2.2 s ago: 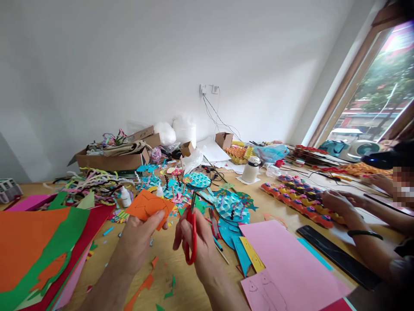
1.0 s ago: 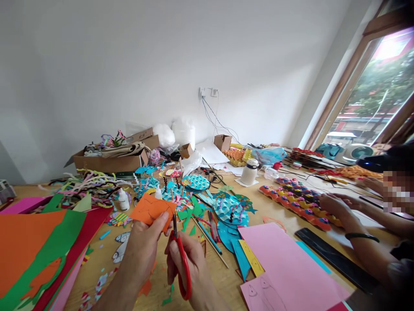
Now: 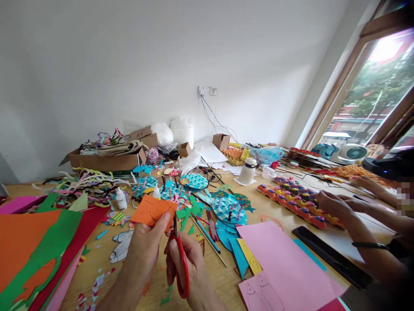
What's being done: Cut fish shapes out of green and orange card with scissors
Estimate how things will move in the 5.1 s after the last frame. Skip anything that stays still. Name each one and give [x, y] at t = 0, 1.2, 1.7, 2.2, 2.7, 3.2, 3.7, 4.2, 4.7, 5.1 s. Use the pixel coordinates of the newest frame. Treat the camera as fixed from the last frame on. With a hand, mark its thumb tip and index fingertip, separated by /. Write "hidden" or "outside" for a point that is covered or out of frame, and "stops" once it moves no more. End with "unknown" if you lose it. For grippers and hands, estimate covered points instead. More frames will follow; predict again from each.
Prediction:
left hand: [168, 213]/[169, 215] [171, 215]/[170, 220] [172, 214]/[170, 230] [174, 216]/[173, 220] [174, 215]/[173, 219] [174, 216]/[172, 219] [175, 216]/[175, 214] [175, 217]/[173, 216] [176, 216]/[174, 218] [175, 217]/[173, 222]
right hand: [170, 236]/[167, 257] [171, 238]/[171, 260] [173, 239]/[173, 262] [175, 241]/[175, 261] [175, 240]/[173, 260] [175, 241]/[173, 261] [176, 241]/[174, 263] [176, 242]/[171, 261] [177, 241]/[172, 263] [177, 243]/[175, 263]

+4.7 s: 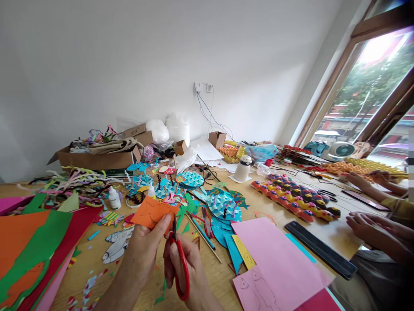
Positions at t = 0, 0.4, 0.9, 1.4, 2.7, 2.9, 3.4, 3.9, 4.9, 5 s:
left hand: [169, 214]/[168, 217] [169, 215]/[167, 221] [170, 215]/[169, 224] [169, 214]/[169, 225] [171, 217]/[170, 225] stops
right hand: [170, 240]/[165, 262] [170, 242]/[168, 262] [170, 243]/[171, 263] [169, 242]/[170, 265] [169, 243]/[173, 266] [169, 245]/[173, 266] [169, 245]/[173, 265] [169, 247]/[175, 268] stops

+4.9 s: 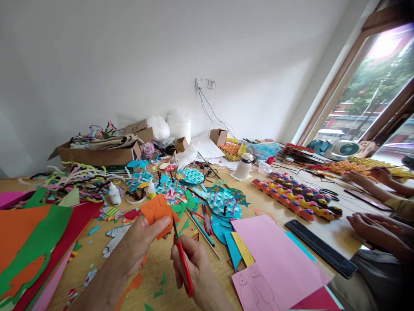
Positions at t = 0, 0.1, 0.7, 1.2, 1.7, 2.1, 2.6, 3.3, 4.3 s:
orange card piece with fish drawing: [158, 212] [158, 212] [158, 212] [158, 212] [160, 215] [161, 215] [164, 217] [166, 218] [167, 219]
left hand: [172, 217]/[172, 221] [172, 217]/[172, 221] [171, 218]/[170, 222] [173, 214]/[173, 212] [171, 214]/[166, 224] [173, 215]/[166, 227] [176, 214]/[168, 227] [176, 216]/[173, 226] [179, 216]/[176, 227]
right hand: [168, 244]/[175, 265] [169, 244]/[176, 265] [170, 246]/[177, 265] [171, 246]/[179, 264] [168, 245]/[176, 265] [170, 242]/[176, 264] [174, 241]/[174, 262] [174, 242]/[174, 262] [177, 242]/[176, 262]

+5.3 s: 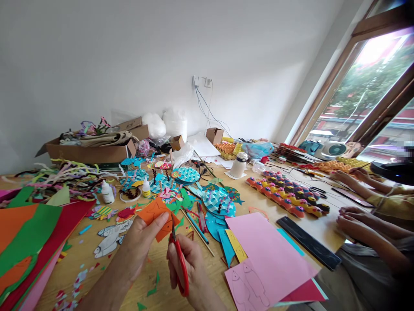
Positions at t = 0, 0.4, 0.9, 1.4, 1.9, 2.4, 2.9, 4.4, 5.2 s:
right hand: [167, 242]/[170, 263] [167, 244]/[172, 266] [164, 248]/[172, 268] [163, 250]/[171, 268] [164, 250]/[172, 269] [163, 249]/[172, 268] [165, 249]/[173, 269] [165, 250]/[173, 267] [168, 248]/[170, 268]

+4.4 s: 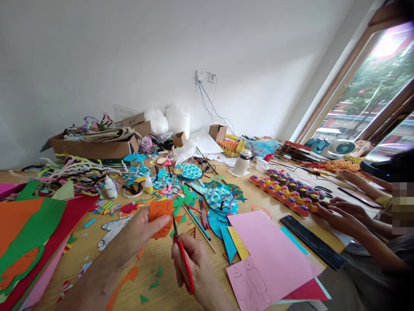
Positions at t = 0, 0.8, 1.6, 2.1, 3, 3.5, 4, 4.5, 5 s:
right hand: [167, 246]/[175, 263] [171, 244]/[172, 263] [172, 243]/[174, 263] [172, 243]/[175, 263] [171, 251]/[181, 269] [173, 251]/[186, 267] [172, 247]/[177, 267] stops

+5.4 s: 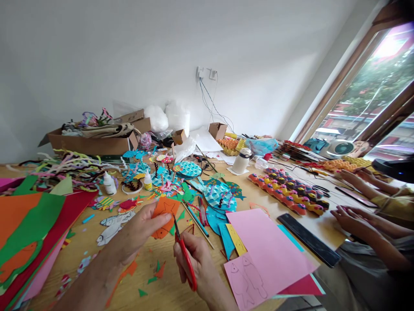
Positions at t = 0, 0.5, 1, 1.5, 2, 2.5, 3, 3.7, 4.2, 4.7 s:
orange card piece with fish drawing: [165, 216] [166, 216] [165, 219] [164, 219] [164, 219] [163, 221] [164, 223] [168, 227] [171, 225] [175, 227]
left hand: [176, 214]/[180, 216] [175, 212]/[179, 212] [175, 215]/[181, 211] [175, 213]/[181, 208] [172, 215]/[178, 210] [172, 216]/[178, 213] [175, 212]/[175, 213] [175, 213]/[175, 216] [179, 212]/[176, 213] [180, 213]/[175, 219]
right hand: [171, 244]/[178, 261] [171, 243]/[177, 261] [173, 243]/[180, 261] [171, 246]/[181, 261] [171, 246]/[181, 262] [174, 247]/[184, 262] [171, 242]/[175, 260] [176, 240]/[168, 260] [174, 238]/[170, 255] [179, 239]/[164, 252]

